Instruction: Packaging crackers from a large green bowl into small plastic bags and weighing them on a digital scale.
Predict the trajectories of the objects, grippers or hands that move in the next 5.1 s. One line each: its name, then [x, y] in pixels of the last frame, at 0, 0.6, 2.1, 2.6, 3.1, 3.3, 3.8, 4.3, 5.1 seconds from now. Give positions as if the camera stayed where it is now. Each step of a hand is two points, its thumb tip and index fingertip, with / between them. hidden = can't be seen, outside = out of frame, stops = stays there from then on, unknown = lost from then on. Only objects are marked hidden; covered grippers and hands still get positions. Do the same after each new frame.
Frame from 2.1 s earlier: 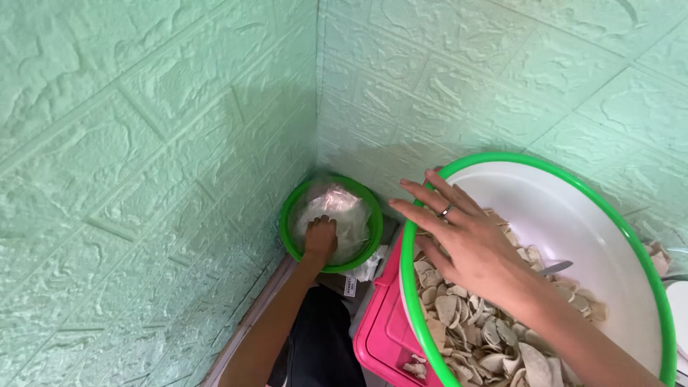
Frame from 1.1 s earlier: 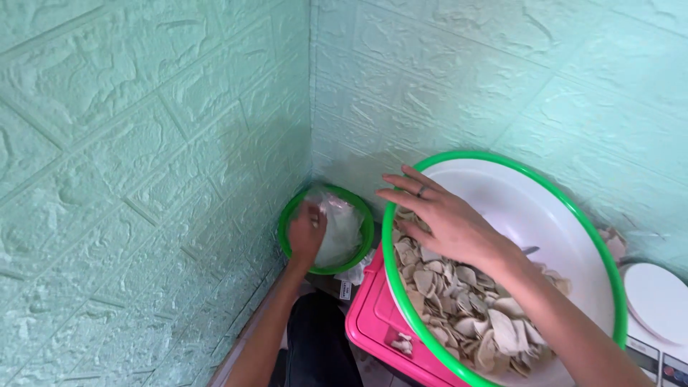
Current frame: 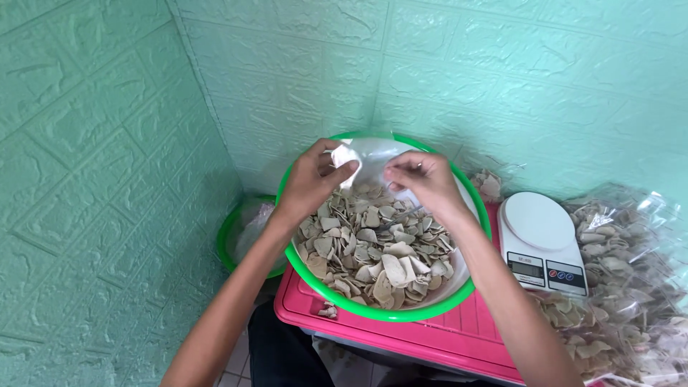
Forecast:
small clear plastic bag: [368, 161] [362, 172] [363, 186] [356, 183] [358, 201] [354, 208] [355, 205] [354, 208] [356, 192]
left hand: [355, 166]/[347, 152] [346, 169]/[334, 157] [348, 189]/[348, 185] [350, 187]/[361, 171] [357, 210]/[376, 195] [357, 216]/[379, 194] [355, 231]/[369, 171] [352, 227]/[369, 168] [344, 210]/[352, 175]
right hand: [386, 171]/[387, 165] [381, 175]/[382, 175] [371, 189]/[376, 180] [372, 189]/[362, 180] [360, 232]/[346, 208] [359, 243]/[345, 213] [370, 219]/[344, 212] [367, 219]/[343, 207] [400, 188]/[395, 189]

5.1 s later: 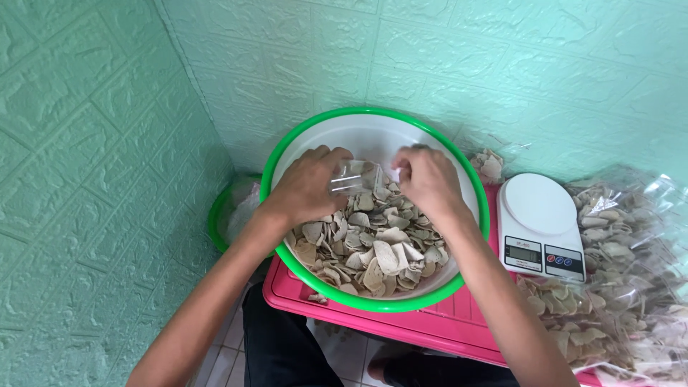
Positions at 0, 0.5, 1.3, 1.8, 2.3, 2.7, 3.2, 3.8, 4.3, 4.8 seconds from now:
small clear plastic bag: [355, 178] [358, 175] [356, 173] [350, 168] [341, 156] [345, 171] [343, 149] [339, 148] [337, 156] [341, 165]
metal spoon: hidden hidden [406, 161] [397, 169] [389, 164] [405, 146] [417, 121] [396, 167] [396, 164] [404, 137]
left hand: [342, 197]/[350, 160] [340, 197]/[348, 153] [344, 195]/[348, 154] [341, 190]/[337, 152] [336, 176]/[318, 144] [338, 192]/[326, 157] [342, 173]/[326, 140] [339, 171]/[328, 138] [336, 176]/[319, 143] [342, 183]/[324, 154]
right hand: [401, 173]/[395, 174] [416, 198]/[418, 197] [409, 151]/[411, 163] [397, 160]/[392, 173] [410, 142]/[401, 156] [441, 128]/[429, 136] [446, 112]/[429, 112] [399, 156]/[389, 166] [406, 147]/[395, 160] [434, 126]/[418, 129]

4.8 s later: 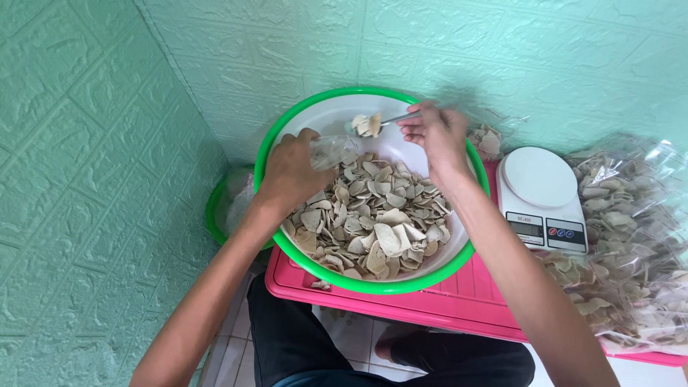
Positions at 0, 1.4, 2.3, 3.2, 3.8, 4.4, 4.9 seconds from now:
small clear plastic bag: [332, 152] [329, 135] [326, 136] [352, 150] [355, 174] [354, 156] [326, 115]
metal spoon: [396, 118] [385, 151] [409, 87] [405, 151] [389, 158] [405, 146] [409, 131]
left hand: [334, 170]/[315, 141] [330, 161]/[321, 129] [328, 164]/[321, 131] [344, 178]/[349, 121] [373, 216]/[372, 139] [343, 184]/[361, 150] [336, 150]/[342, 128]
right hand: [427, 105]/[410, 110] [402, 132]/[391, 143] [445, 84]/[426, 80] [377, 145]/[371, 143] [356, 147]/[349, 153] [367, 131]/[363, 133] [408, 112]/[394, 118]

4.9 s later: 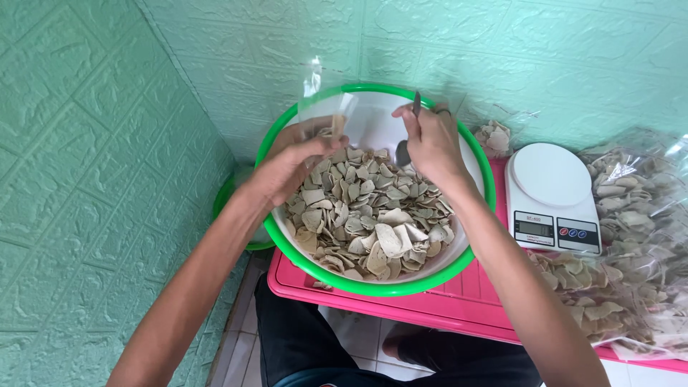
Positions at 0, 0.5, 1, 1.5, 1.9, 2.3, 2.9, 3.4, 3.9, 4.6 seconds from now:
small clear plastic bag: [325, 115] [304, 109] [311, 127] [333, 148] [318, 119] [311, 116] [315, 132] [336, 151] [320, 128] [310, 131]
metal spoon: [411, 130] [398, 146] [391, 141] [388, 108] [409, 111] [397, 148] [387, 146] [384, 110] [403, 142] [387, 142]
left hand: [334, 151]/[341, 128] [340, 148]/[327, 109] [337, 158]/[316, 126] [352, 175]/[335, 147] [341, 154]/[339, 122] [323, 139]/[322, 122] [331, 157]/[320, 136] [346, 172]/[338, 146] [335, 156]/[332, 124] [328, 158]/[322, 130]
right hand: [409, 110]/[395, 117] [392, 142]/[389, 155] [396, 125]/[388, 137] [403, 98]/[391, 99] [425, 100]/[415, 101] [398, 139]/[393, 148] [393, 131]/[386, 141] [400, 103]/[390, 98] [403, 135]/[400, 139] [402, 122]/[392, 133]

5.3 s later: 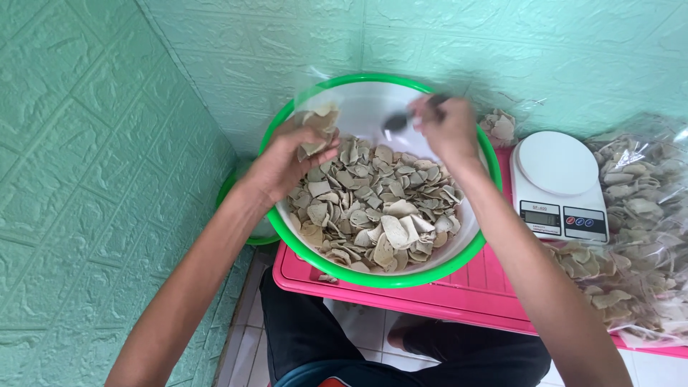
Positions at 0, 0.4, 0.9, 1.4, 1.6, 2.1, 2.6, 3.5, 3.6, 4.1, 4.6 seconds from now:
small clear plastic bag: [317, 120] [312, 113] [310, 125] [333, 145] [323, 126] [298, 105] [305, 106] [306, 109] [307, 114] [340, 146] [323, 116]
metal spoon: [414, 113] [397, 144] [389, 131] [388, 96] [414, 69] [398, 140] [384, 145] [386, 143] [389, 138] [401, 99] [414, 90]
left hand: [326, 137]/[326, 113] [323, 133]/[322, 111] [326, 146]/[319, 128] [342, 153]/[338, 140] [324, 136]/[334, 122] [318, 145]/[310, 103] [313, 120]/[314, 106] [329, 141]/[317, 116] [330, 144]/[320, 120] [348, 166]/[345, 153] [337, 156]/[330, 132]
right hand: [420, 103]/[408, 112] [400, 132]/[392, 144] [400, 112]/[391, 124] [407, 84]/[396, 86] [436, 71]/[424, 61] [404, 126]/[400, 134] [392, 129]/[387, 139] [394, 125]/[387, 137] [397, 120]/[390, 132] [427, 88]/[413, 91] [439, 76]/[425, 77]

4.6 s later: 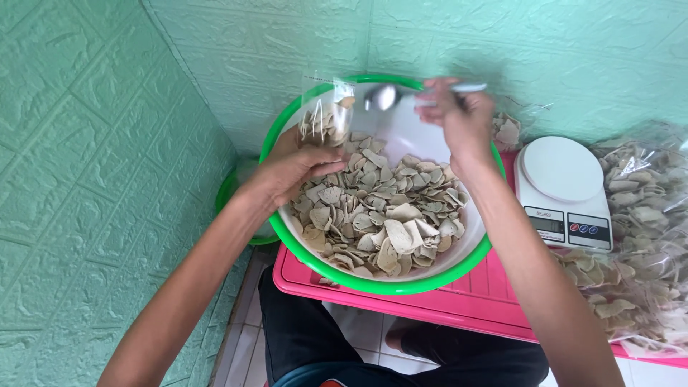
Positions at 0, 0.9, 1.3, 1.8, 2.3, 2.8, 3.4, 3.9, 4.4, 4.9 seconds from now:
small clear plastic bag: [326, 118] [318, 122] [336, 139] [328, 125] [322, 124] [362, 129] [519, 173] [561, 171] [551, 177] [557, 175]
metal spoon: [419, 94] [401, 142] [415, 101] [425, 101] [405, 146] [418, 194] stops
left hand: [340, 159]/[333, 134] [343, 150]/[332, 132] [347, 165]/[339, 149] [347, 149]/[334, 131] [337, 140]/[329, 130] [372, 169]/[370, 134] [517, 191]/[512, 166] [505, 229]/[516, 206] [502, 230]/[502, 210] [504, 228]/[506, 210]
right hand: [445, 80]/[431, 81] [412, 124]/[404, 134] [442, 88]/[428, 93] [448, 91]/[434, 93] [413, 135]/[424, 129] [405, 143]/[408, 116] [527, 184]/[538, 165] [576, 163]/[585, 166] [581, 162]/[585, 183] [588, 163]/[589, 186]

